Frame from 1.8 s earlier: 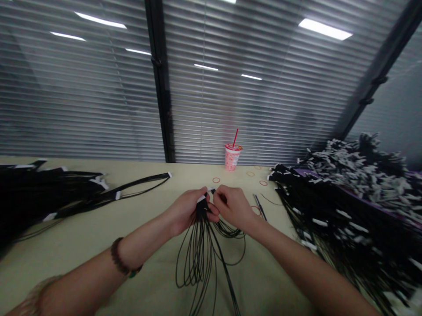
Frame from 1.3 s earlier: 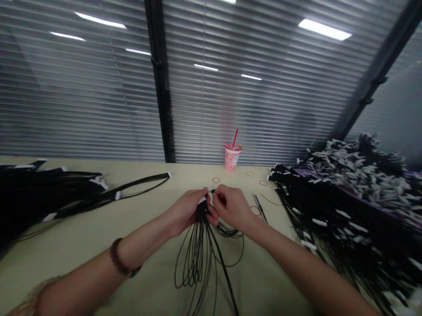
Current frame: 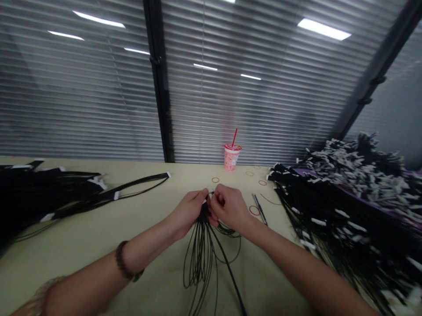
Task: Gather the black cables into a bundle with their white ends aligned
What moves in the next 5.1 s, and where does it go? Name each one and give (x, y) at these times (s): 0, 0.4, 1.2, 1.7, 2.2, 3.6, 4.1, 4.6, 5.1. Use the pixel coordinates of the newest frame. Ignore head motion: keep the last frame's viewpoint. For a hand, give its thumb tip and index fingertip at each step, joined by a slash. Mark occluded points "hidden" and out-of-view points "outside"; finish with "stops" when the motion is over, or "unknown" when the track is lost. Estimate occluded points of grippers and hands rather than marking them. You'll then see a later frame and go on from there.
black cable bundle with white connectors: (203, 230) (196, 221) (201, 230) (202, 231) (202, 231) (198, 214) (202, 217) (202, 218) (199, 214)
left hand: (212, 192)/(217, 206) (200, 182)/(200, 191) (208, 188)/(210, 201) (212, 190)/(218, 208) (212, 190)/(215, 205) (195, 169)/(199, 180) (199, 173)/(203, 186) (203, 176)/(206, 191) (199, 173)/(201, 186)
right hand: (215, 197)/(217, 204) (208, 203)/(210, 208) (214, 196)/(217, 201) (216, 197)/(217, 204) (215, 195)/(215, 201) (203, 204)/(201, 212) (204, 200)/(200, 207) (207, 201)/(201, 204) (209, 198)/(208, 198)

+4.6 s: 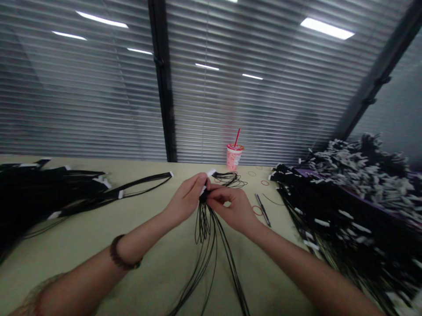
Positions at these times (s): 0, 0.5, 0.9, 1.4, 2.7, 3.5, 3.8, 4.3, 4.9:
black cable bundle with white connectors: (206, 218) (203, 214) (195, 207) (195, 208) (196, 211) (203, 225) (202, 225) (203, 226) (204, 229)
left hand: (207, 176)/(210, 190) (203, 173)/(205, 186) (192, 165)/(194, 176) (194, 167)/(197, 179) (197, 169)/(199, 180) (214, 182)/(214, 197) (213, 181)/(214, 199) (214, 182)/(215, 200) (215, 185)/(218, 204)
right hand: (211, 201)/(205, 203) (213, 197)/(212, 197) (256, 164)/(249, 163) (262, 153)/(256, 150) (224, 201)/(228, 208) (220, 197)/(222, 201) (219, 199)/(222, 202) (219, 199)/(221, 202) (220, 200)/(222, 205)

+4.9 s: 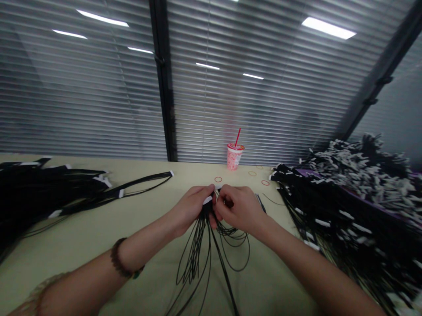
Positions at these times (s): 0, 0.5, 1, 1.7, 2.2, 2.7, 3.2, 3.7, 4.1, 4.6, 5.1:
right hand: (220, 200)/(223, 205) (221, 199)/(224, 205) (221, 200)/(225, 206) (222, 199)/(226, 205) (221, 200)/(224, 206) (223, 202)/(225, 206) (223, 201)/(225, 207) (223, 201)/(225, 207) (223, 202)/(225, 207) (223, 203)/(224, 209) (220, 193)/(219, 196)

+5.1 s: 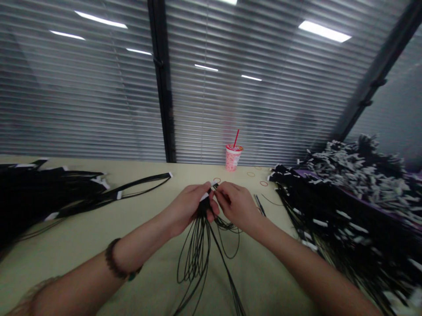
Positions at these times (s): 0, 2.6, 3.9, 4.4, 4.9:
black cable bundle with white connectors: (203, 226) (177, 195) (186, 206) (188, 207) (190, 213)
left hand: (212, 183)/(215, 198) (169, 157)/(172, 164) (181, 180)/(183, 186) (182, 181)/(185, 187) (191, 183)/(195, 191)

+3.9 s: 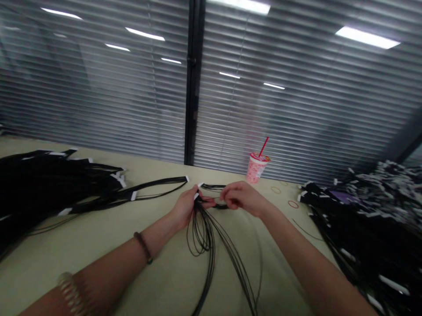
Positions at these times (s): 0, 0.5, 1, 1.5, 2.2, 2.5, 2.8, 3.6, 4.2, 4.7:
black cable bundle with white connectors: (204, 221) (206, 224) (208, 231) (206, 231) (207, 231) (207, 230) (207, 232) (207, 227) stops
left hand: (200, 187)/(202, 195) (201, 189)/(204, 196) (212, 192)/(215, 204) (211, 193)/(213, 205) (211, 193)/(214, 205) (211, 193)/(213, 206) (213, 193)/(214, 206) (209, 189)/(210, 200) (211, 190)/(212, 201) (207, 189)/(208, 199)
right hand: (227, 197)/(222, 199) (275, 155)/(274, 155) (214, 195)/(213, 201) (216, 202)/(214, 208) (217, 202)/(215, 208) (218, 202)/(215, 209) (218, 201)/(216, 209) (238, 183)/(234, 195) (243, 182)/(239, 194) (237, 184)/(237, 183)

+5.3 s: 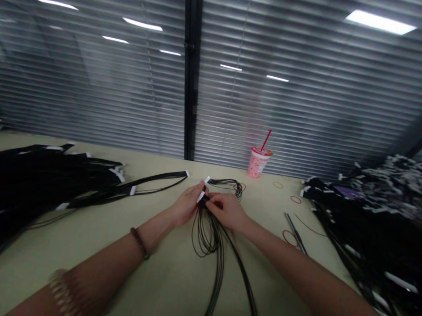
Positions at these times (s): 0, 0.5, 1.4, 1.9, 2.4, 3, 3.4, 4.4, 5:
right hand: (208, 203)/(208, 211) (211, 201)/(211, 209) (216, 202)/(217, 215) (216, 213)/(212, 209) (250, 175)/(247, 175) (268, 156)/(265, 157) (216, 201)/(218, 206) stops

